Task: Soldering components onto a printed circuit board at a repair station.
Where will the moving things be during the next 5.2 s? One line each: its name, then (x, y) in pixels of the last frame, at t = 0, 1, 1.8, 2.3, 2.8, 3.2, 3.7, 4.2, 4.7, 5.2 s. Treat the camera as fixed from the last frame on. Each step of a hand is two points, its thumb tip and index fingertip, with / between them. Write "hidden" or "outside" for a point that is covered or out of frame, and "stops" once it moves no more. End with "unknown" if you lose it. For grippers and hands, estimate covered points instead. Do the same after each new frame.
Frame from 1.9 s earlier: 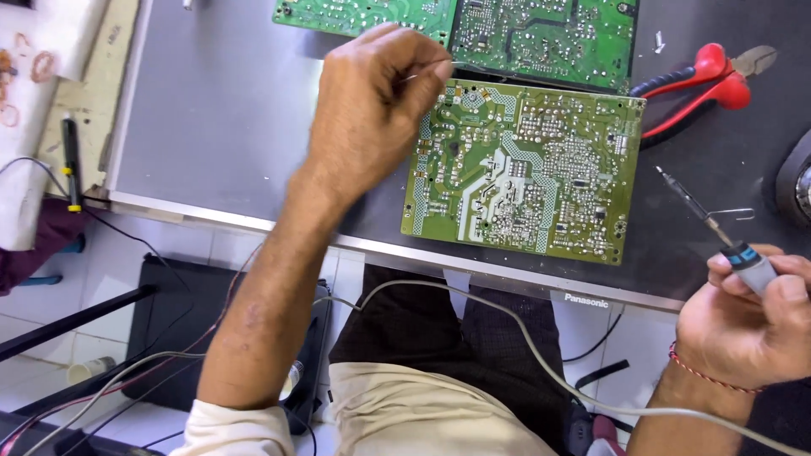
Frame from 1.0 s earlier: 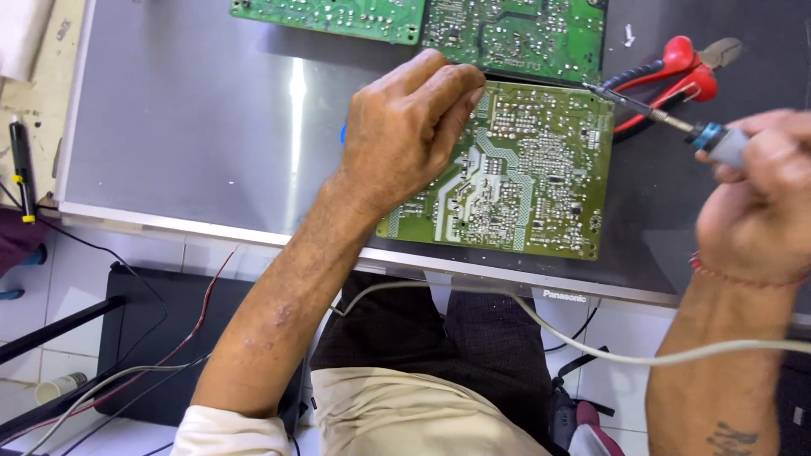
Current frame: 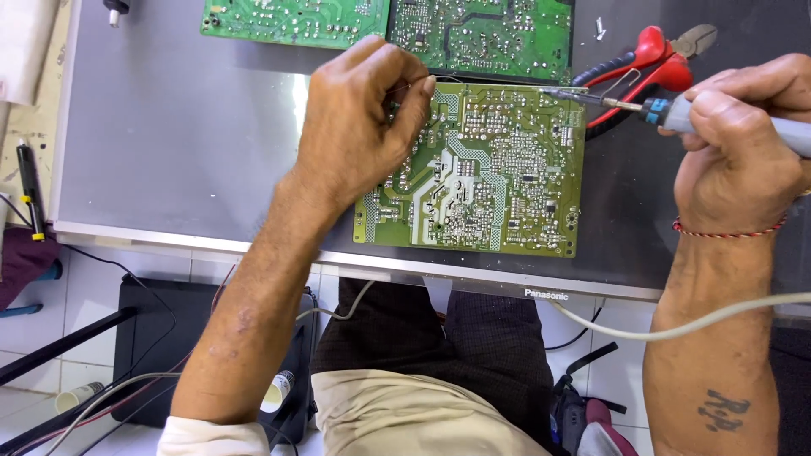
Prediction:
grey and blue soldering iron: (658, 111) (718, 78) (648, 75) (630, 81) (629, 82) (634, 83) (629, 85) (628, 85) (632, 85) (625, 83)
thin solder wire: (438, 77) (484, 82) (475, 90) (481, 92) stops
left hand: (424, 80)/(420, 88) (466, 89)/(470, 97) (455, 89)/(462, 101) (457, 94)/(464, 103) stops
right hand: (706, 109)/(716, 103) (787, 70)/(757, 66) (714, 39)/(687, 48) (695, 37)/(681, 54) (694, 36)/(680, 57) (698, 38)/(684, 59) (698, 39)/(685, 57) (696, 39)/(679, 58) (698, 40)/(685, 58) (689, 38)/(682, 55)

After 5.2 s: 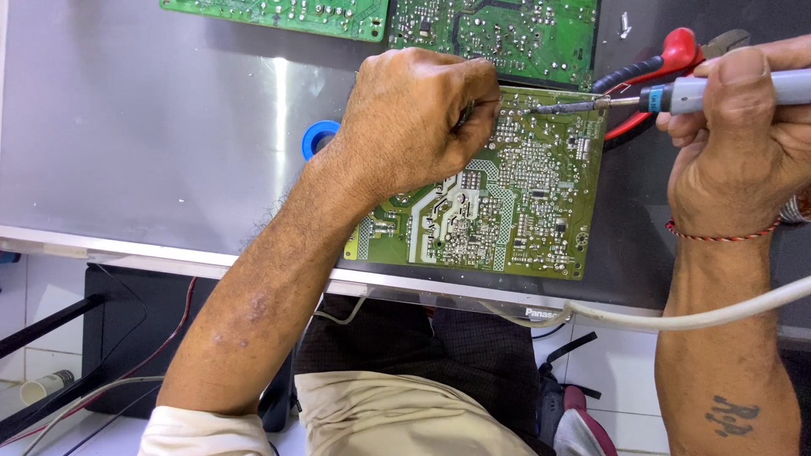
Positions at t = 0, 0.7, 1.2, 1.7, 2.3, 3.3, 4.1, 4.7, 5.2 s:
grey and blue soldering iron: (655, 99) (661, 99) (657, 103) (651, 104) (651, 106) (650, 106) (662, 106) (653, 109) (648, 117)
right hand: (738, 57)/(722, 72) (751, 57)/(731, 76) (743, 62)/(716, 84) (739, 62)/(714, 82) (736, 67)/(711, 84) (730, 71)/(709, 85) (736, 82)/(713, 85) (734, 81)/(707, 90) (727, 96)/(711, 103)

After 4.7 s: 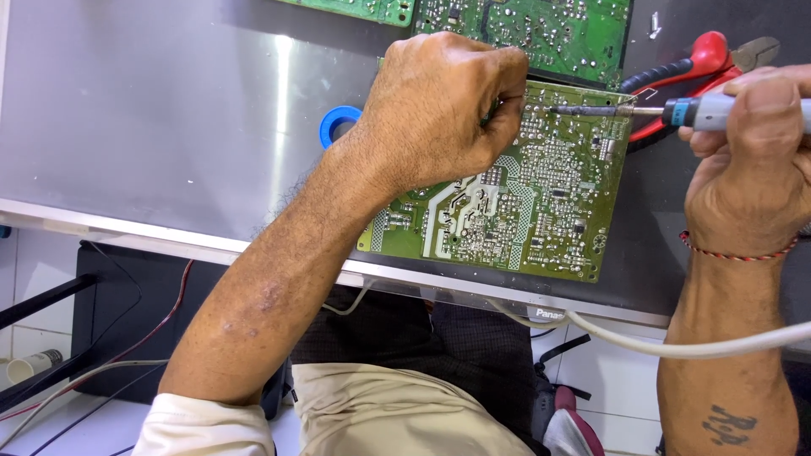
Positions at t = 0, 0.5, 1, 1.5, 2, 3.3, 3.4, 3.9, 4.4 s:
right hand: (770, 87)/(737, 96) (763, 103)/(741, 109) stops

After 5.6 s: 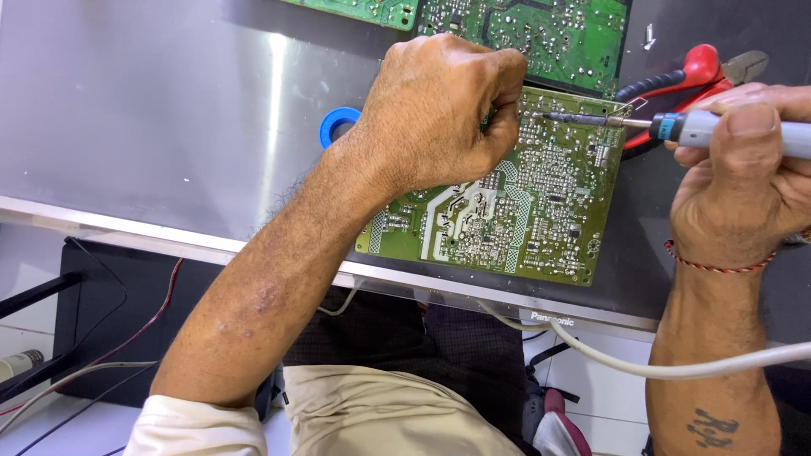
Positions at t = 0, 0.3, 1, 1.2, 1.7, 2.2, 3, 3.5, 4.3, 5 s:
grey and blue soldering iron: (667, 127) (661, 128) (658, 129) (656, 130) (647, 141) stops
right hand: (749, 111)/(731, 116) (743, 114)/(728, 114) (741, 114)/(727, 118) (736, 118)/(721, 117) (714, 139)/(715, 137) (720, 134)/(718, 134) (722, 135)/(718, 136) (719, 134)/(714, 134) (721, 130)/(717, 134) (726, 135)/(717, 132)

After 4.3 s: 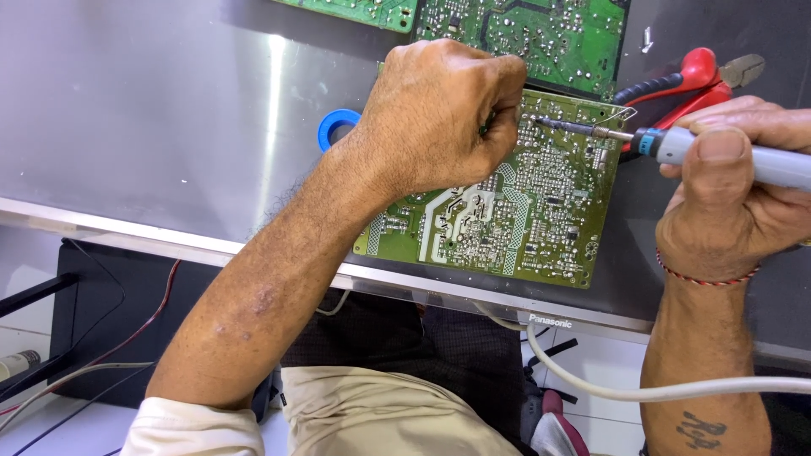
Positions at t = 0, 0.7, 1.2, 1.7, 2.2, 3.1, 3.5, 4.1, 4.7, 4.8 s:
right hand: (718, 135)/(714, 138) (723, 140)/(714, 136) (720, 139)/(714, 140) (725, 137)/(717, 137) (725, 134)/(715, 139) (708, 140)/(708, 139) (696, 144)/(694, 140) (700, 141)/(700, 141) stops

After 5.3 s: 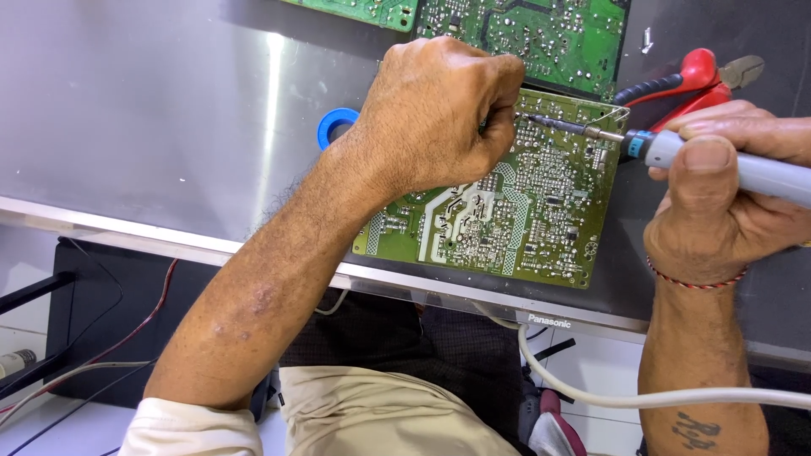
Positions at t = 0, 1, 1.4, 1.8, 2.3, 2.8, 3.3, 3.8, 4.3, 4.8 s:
grey and blue soldering iron: (637, 144) (643, 143) (639, 144) (630, 152) (613, 164) (624, 157) (628, 157) (625, 158) (627, 157) (689, 148)
thin solder wire: (516, 110) (518, 110) (518, 111) (518, 110) (517, 111) (519, 112) (519, 111) (518, 110) (517, 109) (514, 85)
left hand: (482, 114)/(486, 119) (481, 113)/(485, 120) (480, 113)/(483, 120) (480, 113)/(483, 120) (482, 116)/(482, 122) (481, 115)/(482, 121) (483, 112)/(481, 118) (482, 113)/(482, 120) (482, 110)/(481, 116) (485, 90)/(495, 96)
right hand: (702, 143)/(703, 143) (711, 141)/(707, 139) (707, 141)/(701, 142) (690, 153)/(693, 154) (649, 186)/(670, 169) (679, 163)/(687, 161) (682, 164)/(691, 164) (681, 167)/(689, 165) (678, 167)/(689, 165) (771, 141)/(746, 149)

